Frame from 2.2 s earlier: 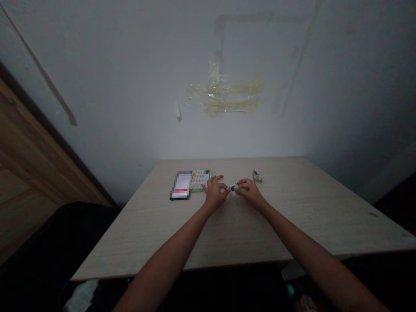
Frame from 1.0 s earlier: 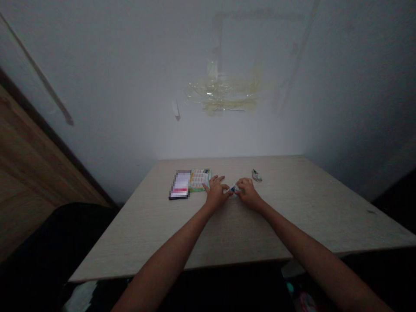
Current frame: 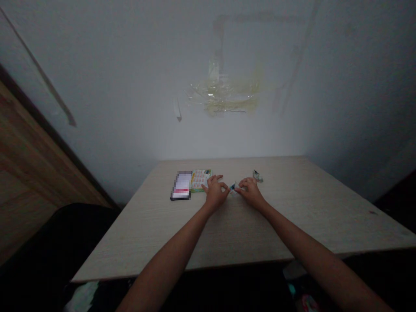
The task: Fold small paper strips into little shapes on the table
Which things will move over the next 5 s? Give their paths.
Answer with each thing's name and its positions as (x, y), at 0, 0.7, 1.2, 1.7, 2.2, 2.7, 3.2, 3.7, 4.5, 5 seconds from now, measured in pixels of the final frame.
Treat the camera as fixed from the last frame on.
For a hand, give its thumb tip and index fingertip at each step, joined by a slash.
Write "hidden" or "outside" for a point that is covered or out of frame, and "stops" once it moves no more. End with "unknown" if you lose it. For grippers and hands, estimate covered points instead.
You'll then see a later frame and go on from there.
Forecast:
left hand: (229, 189)/(229, 191) (226, 187)/(226, 188) (226, 186)/(225, 183) (227, 187)/(228, 187) (228, 192)/(227, 188) (227, 191)/(226, 188) (227, 193)/(228, 187) (228, 194)/(228, 189) (229, 195)/(228, 192) (228, 193)/(226, 194)

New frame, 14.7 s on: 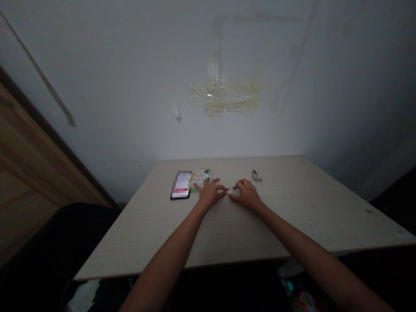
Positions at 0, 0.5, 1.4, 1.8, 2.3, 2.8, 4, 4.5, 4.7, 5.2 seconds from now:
right hand: (230, 195)/(234, 189) (236, 190)/(233, 189) (237, 188)/(234, 186) (235, 189)/(234, 187) (235, 188)/(234, 187) (235, 189)/(235, 188) (237, 190)/(233, 187) (237, 193)/(233, 192) stops

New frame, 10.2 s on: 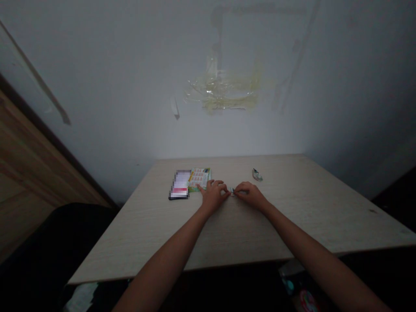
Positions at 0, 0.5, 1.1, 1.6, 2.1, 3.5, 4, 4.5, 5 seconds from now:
left hand: (229, 194)/(228, 193) (230, 194)/(228, 191) (230, 193)/(229, 192) (230, 193)/(228, 191) (230, 192)/(229, 191) (229, 188)/(230, 185) (230, 188)/(231, 188) (230, 187)/(230, 187) (228, 184)/(229, 186)
right hand: (236, 194)/(233, 194) (234, 195)/(233, 196) (234, 194)/(233, 195) (234, 192)/(232, 194) (234, 193)/(232, 194) (235, 188)/(234, 187) stops

